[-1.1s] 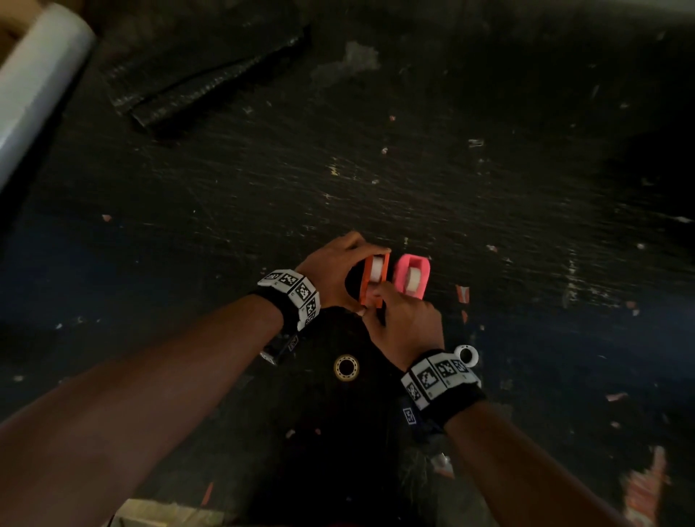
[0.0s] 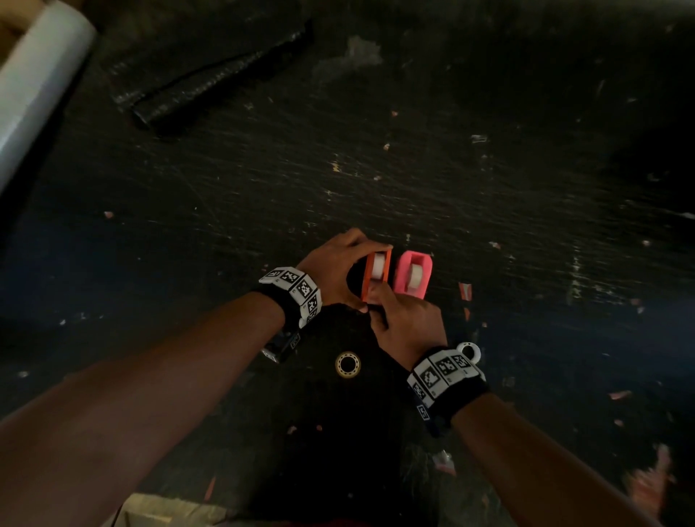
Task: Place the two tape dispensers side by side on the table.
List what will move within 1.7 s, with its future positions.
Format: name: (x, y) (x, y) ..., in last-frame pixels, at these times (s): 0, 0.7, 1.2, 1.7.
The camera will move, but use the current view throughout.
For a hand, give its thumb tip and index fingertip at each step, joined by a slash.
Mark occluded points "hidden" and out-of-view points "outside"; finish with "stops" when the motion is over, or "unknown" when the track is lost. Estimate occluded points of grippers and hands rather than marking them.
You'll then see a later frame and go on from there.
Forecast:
small tape roll with yellow patterned rim: (347, 364) (347, 364) (350, 368) (302, 289)
small white tape roll: (468, 352) (468, 352) (468, 356) (346, 296)
left hand: (362, 310)/(383, 246) (365, 315)/(385, 241) (363, 384)/(363, 345) (309, 304)/(310, 274)
right hand: (369, 311)/(369, 292) (370, 311)/(373, 293) (454, 366)/(464, 336) (347, 307)/(344, 282)

